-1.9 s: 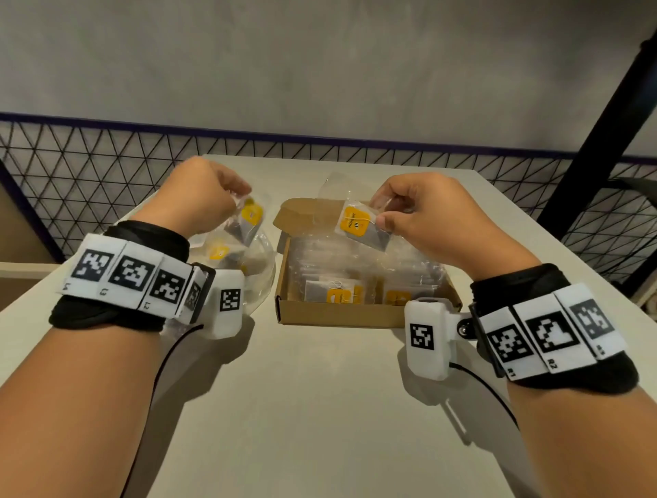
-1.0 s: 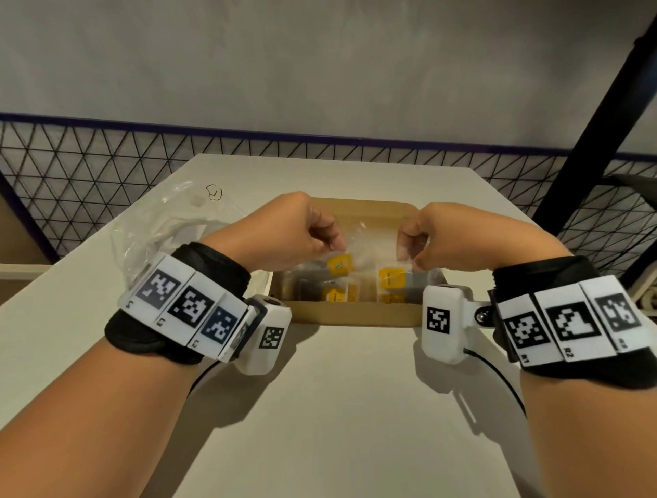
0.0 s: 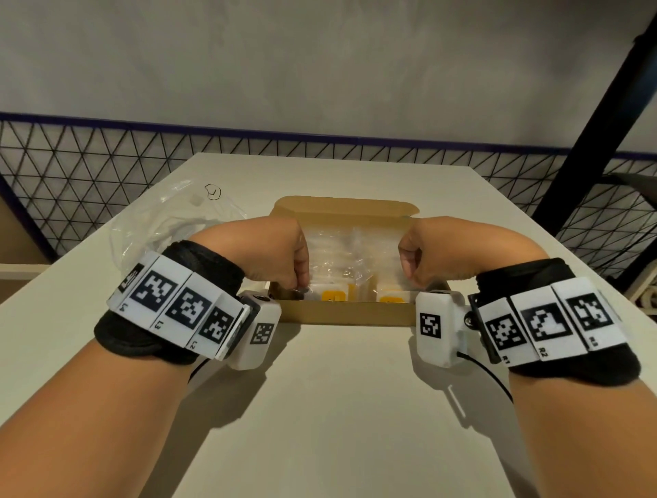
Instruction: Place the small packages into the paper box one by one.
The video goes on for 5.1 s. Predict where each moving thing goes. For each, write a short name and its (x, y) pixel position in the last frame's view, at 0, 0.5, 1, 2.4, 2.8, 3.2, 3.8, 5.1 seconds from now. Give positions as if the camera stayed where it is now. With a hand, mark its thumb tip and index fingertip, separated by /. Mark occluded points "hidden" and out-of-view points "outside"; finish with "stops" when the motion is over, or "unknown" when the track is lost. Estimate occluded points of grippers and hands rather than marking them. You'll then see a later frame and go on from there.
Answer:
small clear packet with yellow label: hidden hidden hidden hidden (360, 172) (359, 164) (350, 161) (358, 210)
left hand: (298, 282)/(314, 285) (298, 277)/(307, 275) (230, 237)/(235, 225) (246, 209)/(243, 183) (348, 235)/(372, 198) (360, 197)/(341, 187) (350, 178)/(338, 168) (222, 245)/(202, 241)
right hand: (421, 276)/(410, 280) (403, 263)/(395, 270) (340, 307)/(334, 304) (355, 251)/(340, 239) (377, 167)/(388, 131) (385, 178)/(370, 165) (366, 196)/(374, 183) (363, 188)/(367, 193)

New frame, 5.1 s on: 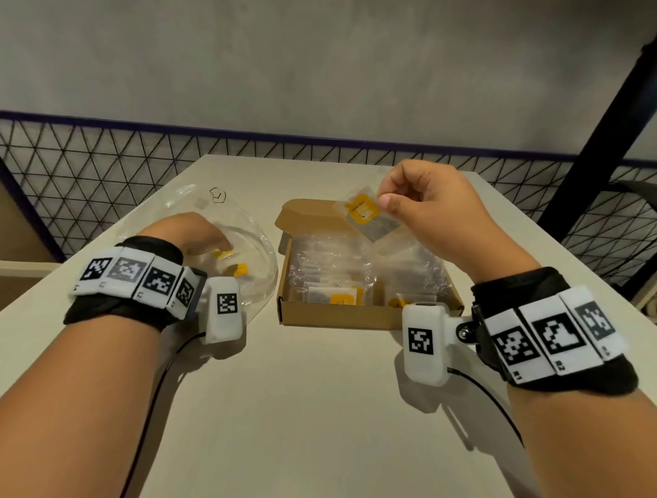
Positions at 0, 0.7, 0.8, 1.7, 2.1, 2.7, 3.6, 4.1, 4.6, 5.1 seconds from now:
small clear packet with yellow label: (369, 215) (361, 225) (361, 225) (380, 222) (386, 241) (376, 246) (392, 295) (385, 293) (384, 302) (384, 302)
small clear packet with yellow label: hidden hidden hidden (324, 206) (348, 231) (360, 196) (337, 289) (332, 297) stops
left hand: (231, 247)/(211, 242) (231, 274)/(216, 275) (233, 270)/(213, 267) (319, 187)/(315, 181) (348, 204)/(347, 158) (339, 174)/(342, 185) (338, 263)/(359, 263) (317, 283)/(327, 285) (295, 257)/(292, 251) (239, 283)/(235, 253)
right hand: (374, 193)/(378, 198) (366, 204)/(367, 210) (366, 205)/(367, 209) (394, 195)/(374, 201) (359, 210)/(362, 215) (361, 216)/(368, 223) (410, 278)/(384, 271) (424, 276)/(408, 279) (391, 275)/(385, 263) (368, 262)/(366, 255)

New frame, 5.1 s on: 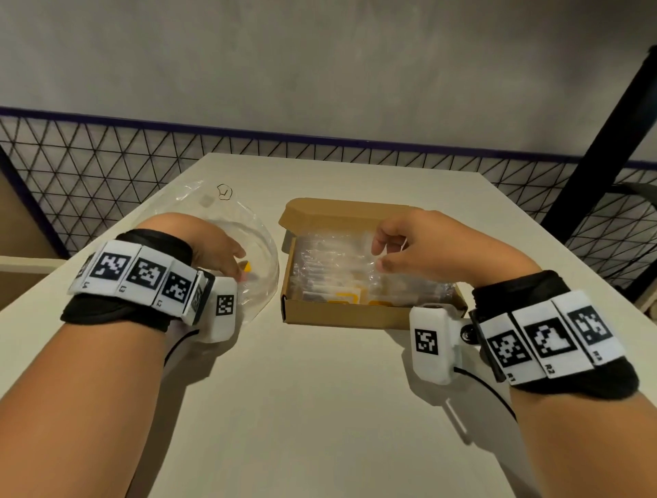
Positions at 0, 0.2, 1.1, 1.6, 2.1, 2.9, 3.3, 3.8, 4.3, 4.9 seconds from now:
small clear packet with yellow label: hidden hidden (265, 225) (340, 210) (349, 217) (344, 224) (358, 231) (381, 246) (380, 255) (406, 286)
small clear packet with yellow label: hidden hidden hidden hidden hidden hidden (251, 196) (241, 201) (273, 202) (337, 259)
large clear plastic bag: (216, 236) (216, 236) (242, 251) (245, 249) (245, 249) (225, 245) (238, 250) (201, 227) stops
left hand: (243, 281)/(239, 251) (237, 286)/(242, 255) (289, 202)/(286, 204) (335, 176)/(348, 151) (252, 219)/(251, 211) (218, 250)/(203, 258) (234, 198)/(242, 165) (230, 191)/(232, 184) (259, 183)/(272, 173) (336, 245)/(346, 237)
right hand: (372, 261)/(370, 254) (368, 263)/(368, 255) (351, 238)/(343, 220) (343, 223)/(349, 235) (353, 222)/(350, 217) (348, 229)/(347, 223) (361, 233)/(363, 235) (387, 248)/(389, 251) (385, 254)/(390, 259) (418, 277)/(408, 277)

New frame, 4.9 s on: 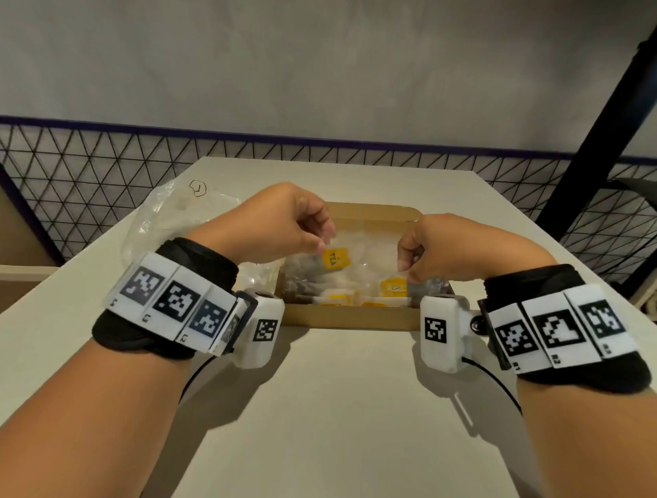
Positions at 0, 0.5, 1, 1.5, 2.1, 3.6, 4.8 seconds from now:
small clear packet with yellow label: (398, 286) (395, 297) (401, 298) (386, 301) stops
small clear packet with yellow label: (328, 261) (331, 298) stops
large clear plastic bag: (185, 228) (185, 228) (185, 228) (185, 228) (185, 228) (220, 252) (224, 255)
left hand: (327, 247)/(337, 239) (317, 285)/(328, 288) (336, 286)/(326, 282) (322, 288)/(326, 290) (315, 296)/(337, 246) (202, 274)/(195, 284) (217, 235)/(215, 241)
right hand: (410, 277)/(400, 277) (409, 289)/(397, 291) (423, 283)/(417, 290) (412, 288)/(399, 294) (405, 301)/(377, 259) (395, 283)/(384, 276) (390, 281)/(377, 272)

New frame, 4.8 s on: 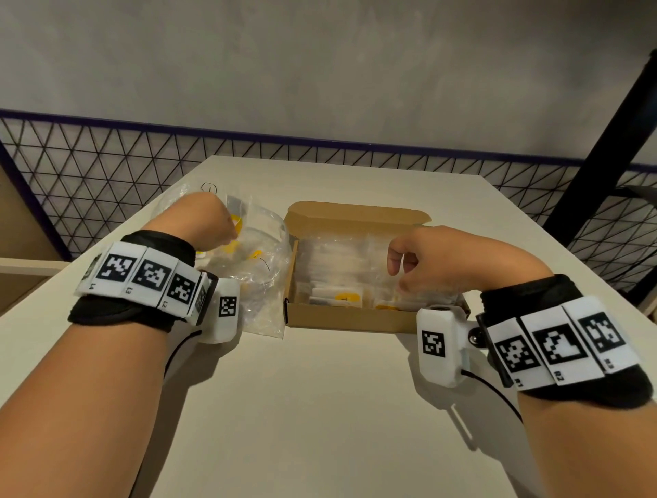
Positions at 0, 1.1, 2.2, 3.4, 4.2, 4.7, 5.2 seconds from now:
small clear packet with yellow label: (236, 222) (365, 239) (383, 218) (429, 202) (411, 246) (423, 246) (403, 248)
small clear packet with yellow label: hidden hidden hidden (380, 175) (342, 225) (339, 226) (344, 254)
large clear plastic bag: (234, 255) (233, 260) (239, 253) (208, 227) stops
left hand: (228, 235)/(226, 240) (272, 223)/(275, 214) (220, 265)/(210, 263) (357, 172)/(377, 157) (323, 210)/(339, 217) (317, 212)/(334, 218) (323, 229)/(346, 240)
right hand: (400, 284)/(387, 275) (379, 231)/(373, 233) (396, 212)/(391, 214) (455, 192)/(424, 187) (438, 232)/(420, 234) (460, 217)/(427, 225) (448, 226)/(410, 229)

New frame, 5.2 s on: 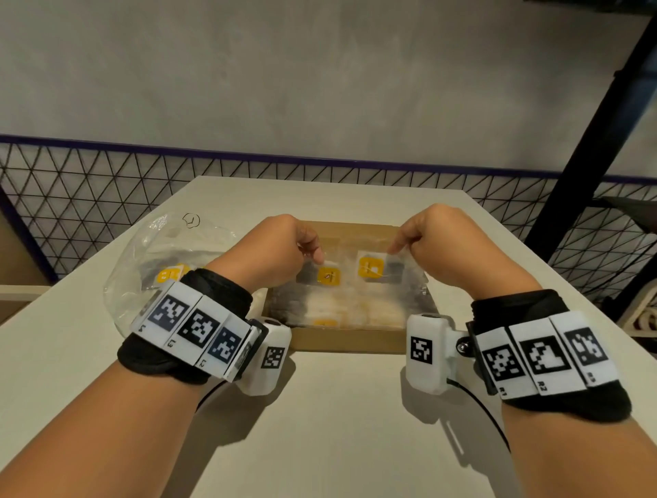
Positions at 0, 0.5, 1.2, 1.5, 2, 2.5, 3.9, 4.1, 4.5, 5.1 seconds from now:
small clear packet with yellow label: (379, 268) (379, 265) (374, 303) (373, 308) (371, 316) (369, 323) hidden hidden hidden hidden
small clear packet with yellow label: (321, 275) (323, 278) (318, 307) (326, 321) (326, 321) (326, 321) hidden hidden hidden hidden
large clear plastic bag: (167, 262) (167, 262) (167, 262) (167, 262) (167, 262) (167, 262) (207, 299) (204, 305) (198, 314) (204, 323)
left hand: (300, 251)/(323, 261) (301, 255)/(323, 263) (340, 297)/(334, 286) (329, 325)/(332, 269) (314, 323)/(329, 279) (318, 314)/(327, 257) (210, 292)/(211, 285) (181, 309)/(195, 294) (189, 317)/(187, 313) (177, 283)/(186, 273)
right hand: (421, 246)/(385, 249) (405, 244)/(383, 243) (378, 283)/(374, 288) (355, 305)/(363, 271) (389, 329)/(359, 272) (393, 303)/(372, 261) (295, 319)/(315, 275) (297, 296)/(318, 258) (298, 307)/(319, 271) (303, 297)/(323, 266)

